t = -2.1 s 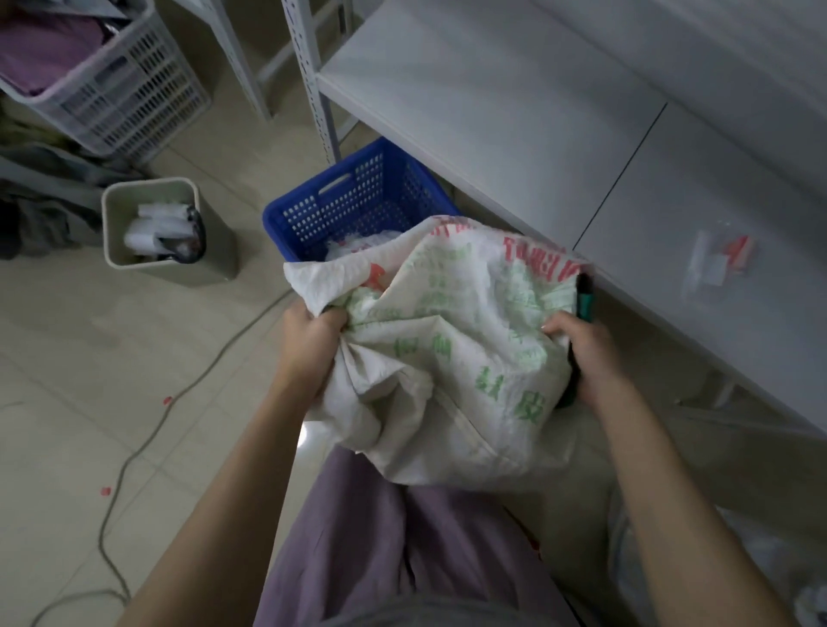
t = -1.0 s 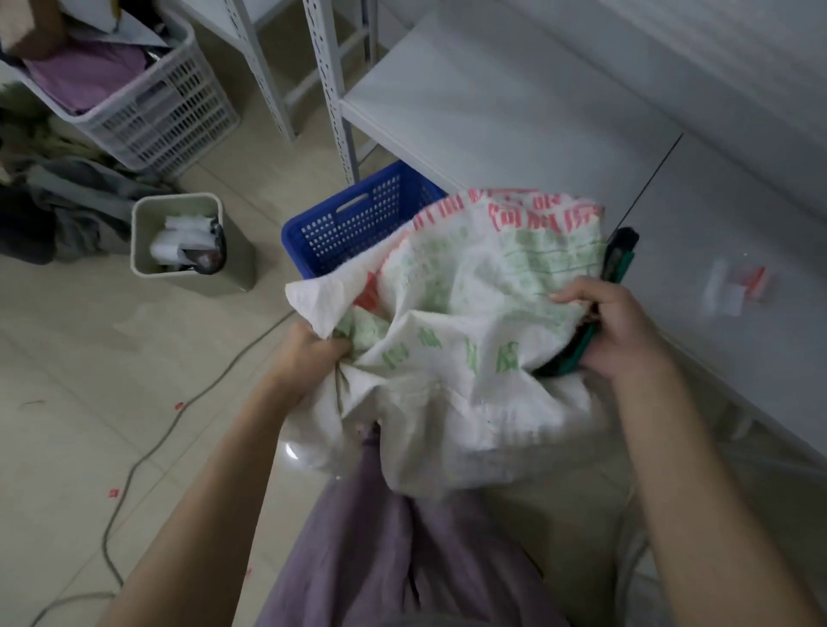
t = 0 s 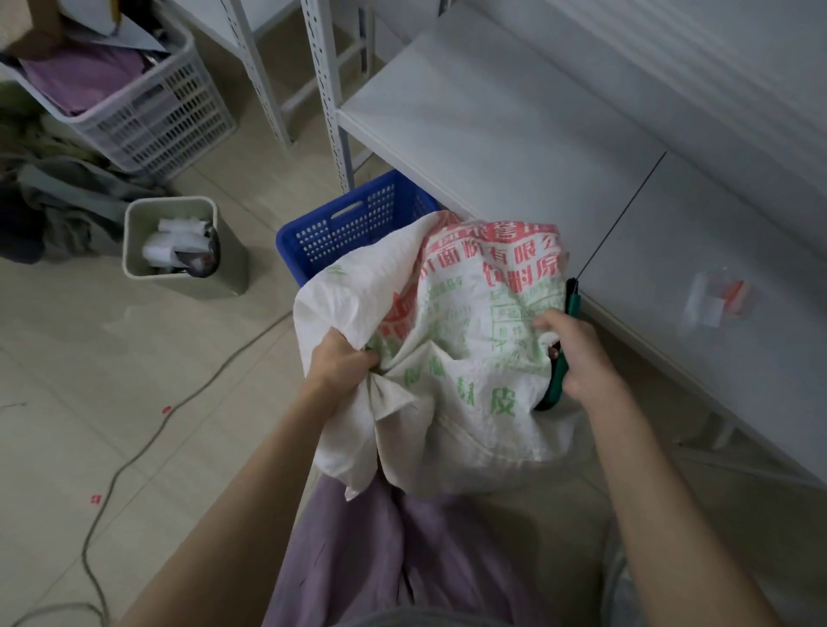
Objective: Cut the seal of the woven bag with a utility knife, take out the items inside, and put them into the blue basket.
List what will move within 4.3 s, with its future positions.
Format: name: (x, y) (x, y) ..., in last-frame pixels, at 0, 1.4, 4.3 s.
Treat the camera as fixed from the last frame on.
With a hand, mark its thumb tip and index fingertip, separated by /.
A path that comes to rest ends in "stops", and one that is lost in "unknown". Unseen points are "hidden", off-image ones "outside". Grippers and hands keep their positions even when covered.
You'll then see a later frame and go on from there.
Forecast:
white woven sack with red and green print: (437, 352) (454, 321) (490, 195)
green and black utility knife: (563, 345) (573, 324) (762, 135)
left hand: (375, 358)/(365, 334) (407, 318)/(409, 292) (388, 182)/(392, 194)
right hand: (519, 319)/(517, 324) (514, 315)/(507, 300) (682, 86)/(711, 83)

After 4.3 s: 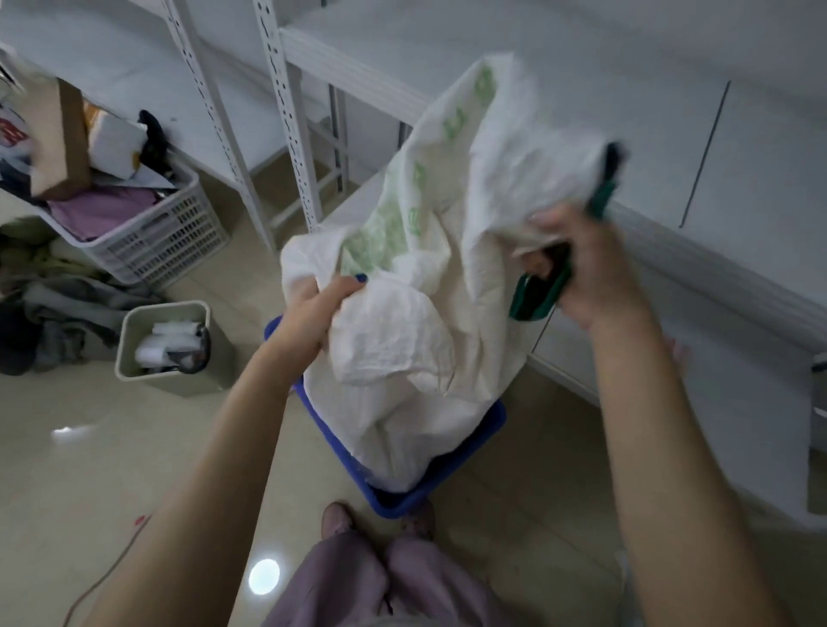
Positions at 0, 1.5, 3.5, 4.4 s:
white woven sack with red and green print: (426, 284) (533, 266) (535, 281) (523, 337)
green and black utility knife: (569, 243) hidden hidden (699, 376)
left hand: (358, 280)/(362, 288) (407, 278)/(410, 269) (452, 225)/(446, 222) (438, 357)/(422, 339)
right hand: (523, 219)/(533, 218) (649, 236)/(644, 236) (662, 283)/(624, 287) (652, 359)/(628, 372)

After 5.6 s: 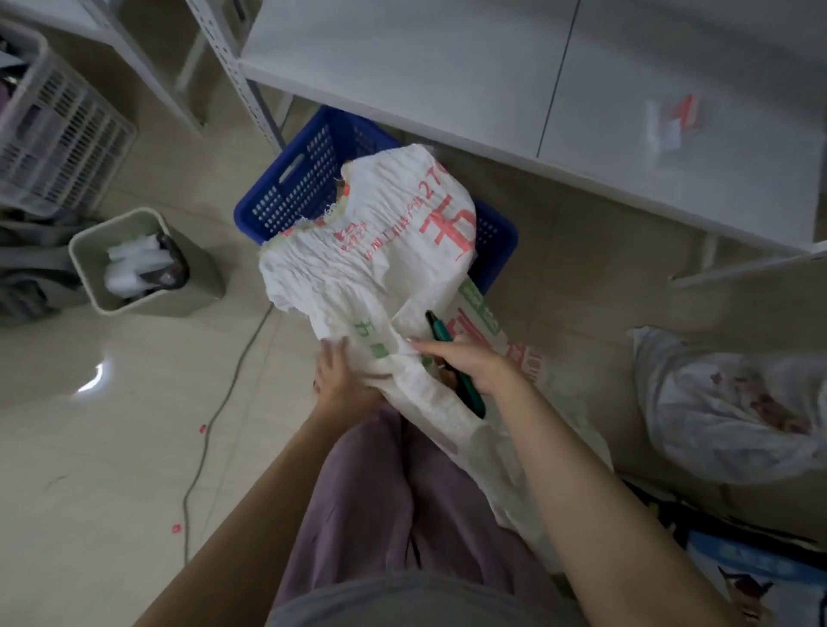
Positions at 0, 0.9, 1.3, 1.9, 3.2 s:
white woven sack with red and green print: (401, 323) (322, 375) (278, 413) (131, 531) outside
green and black utility knife: (456, 365) (481, 340) (409, 487) (346, 590) outside
left hand: (394, 382)/(358, 344) (239, 311)/(232, 300) unknown
right hand: (399, 338)/(420, 352) (470, 329)/(462, 316) (404, 450)/(416, 460) (348, 543)/(362, 535) outside/(86, 626)

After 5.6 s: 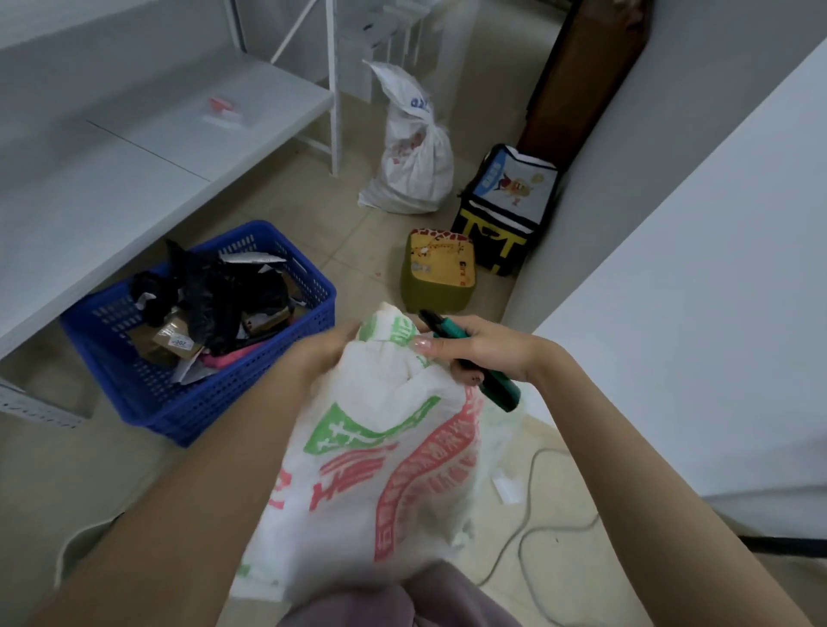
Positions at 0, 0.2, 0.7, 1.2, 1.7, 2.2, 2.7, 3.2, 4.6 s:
white woven sack with red and green print: (368, 459) (372, 416) (319, 346) (213, 289) (203, 363) (253, 411) (266, 342) (336, 302) (399, 372)
green and black utility knife: (473, 362) (480, 412) (472, 372) (365, 332) (353, 405) (473, 405) (335, 208) (480, 139) (696, 292)
left hand: (371, 330)/(375, 343) (343, 268)/(347, 290) (258, 181)/(270, 209) outside/(30, 72) outside/(32, 91) (46, 133)/(50, 178) (103, 65)/(120, 86) (176, 402)/(183, 433) (189, 315)/(199, 330)
right hand: (412, 349)/(427, 354) (440, 435)/(442, 410) (429, 371)/(438, 354) (335, 368)/(338, 293) (335, 434)/(343, 403) (432, 430)/(442, 412) (258, 195)/(289, 194) (452, 29)/(427, 67) (679, 241)/(688, 264)

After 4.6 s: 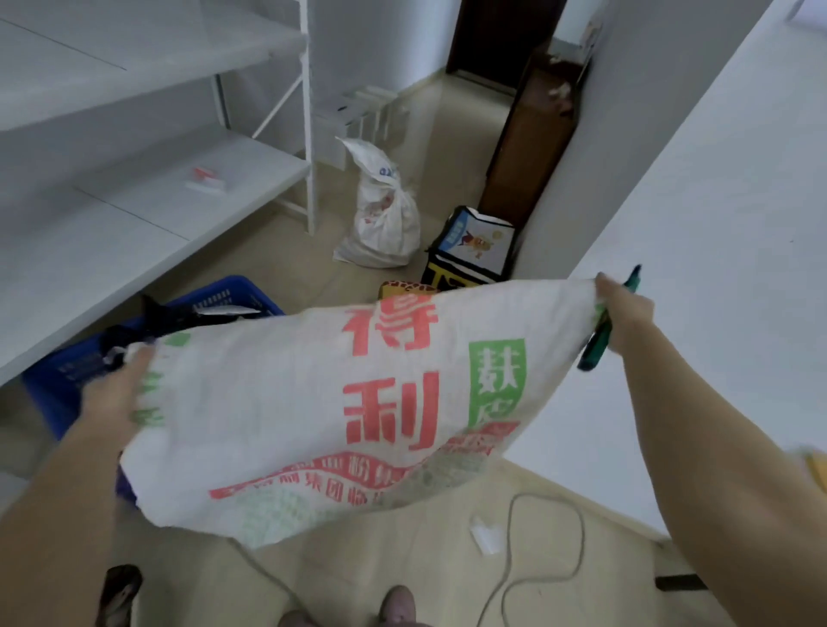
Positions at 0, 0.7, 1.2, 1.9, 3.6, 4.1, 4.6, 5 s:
white woven sack with red and green print: (362, 407) (306, 401) (300, 395) (375, 359) (292, 445) (346, 593) (317, 615) (226, 535)
green and black utility knife: (607, 323) (550, 319) (495, 273) (440, 186) (465, 429) (558, 621) (438, 599) (341, 540)
left hand: (161, 363)/(170, 377) (10, 368)/(37, 370) (91, 394)/(18, 434) (340, 336)/(338, 336) (86, 373)/(92, 393) (182, 606)/outside outside (215, 520)/(211, 536)
right hand: (589, 282)/(599, 301) (541, 277)/(547, 292) (472, 235)/(477, 244) (406, 148)/(403, 151) (432, 390)/(438, 410) (513, 588)/(528, 610) outside/(410, 595) (322, 577)/(326, 501)

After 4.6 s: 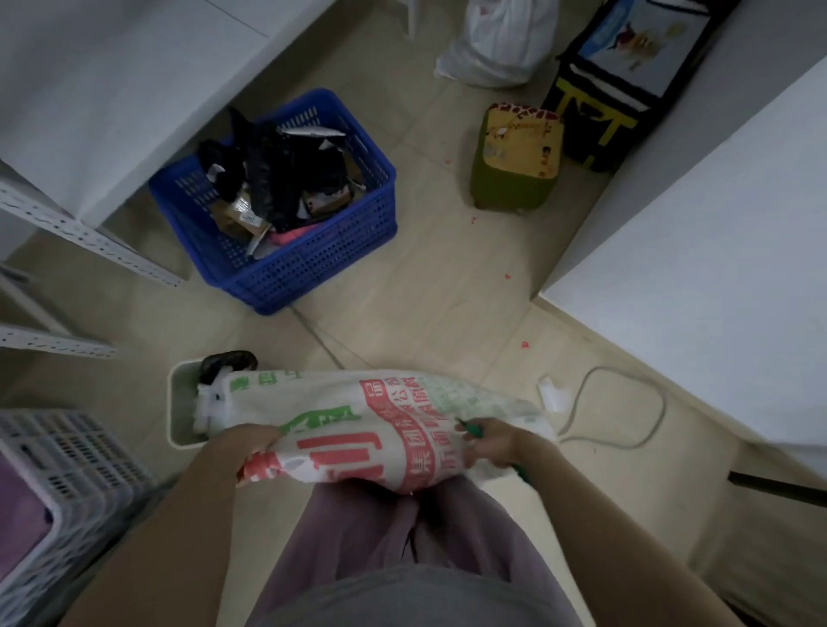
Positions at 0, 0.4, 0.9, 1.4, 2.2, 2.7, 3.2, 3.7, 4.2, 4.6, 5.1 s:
white woven sack with red and green print: (375, 427) (293, 348) (314, 312) (373, 339) (336, 367) (412, 305) (433, 317) (558, 365) (600, 422) (657, 463) (636, 417)
green and black utility knife: (488, 442) (401, 374) (414, 338) (449, 363) (503, 316) (539, 275) (530, 328) (539, 453) (577, 520) (631, 541) (584, 481)
left hand: (278, 441)/(274, 461) (279, 335)/(275, 347) (201, 174)/(200, 157) (412, 330)/(399, 265) (345, 318)/(334, 310) (344, 279)/(350, 265) (359, 266)/(378, 267) (503, 423)/(524, 364) (520, 461)/(588, 447) (578, 498)/(624, 481) (562, 427)/(580, 412)
right hand: (464, 462)/(463, 431) (380, 400)/(391, 337) (361, 312)/(360, 315) (413, 302)/(388, 312) (440, 300)/(452, 307) (479, 271)/(536, 230) (488, 310)/(477, 312) (563, 401)/(558, 413) (615, 469)/(613, 495) (662, 507)/(660, 525) (599, 453)/(590, 465)

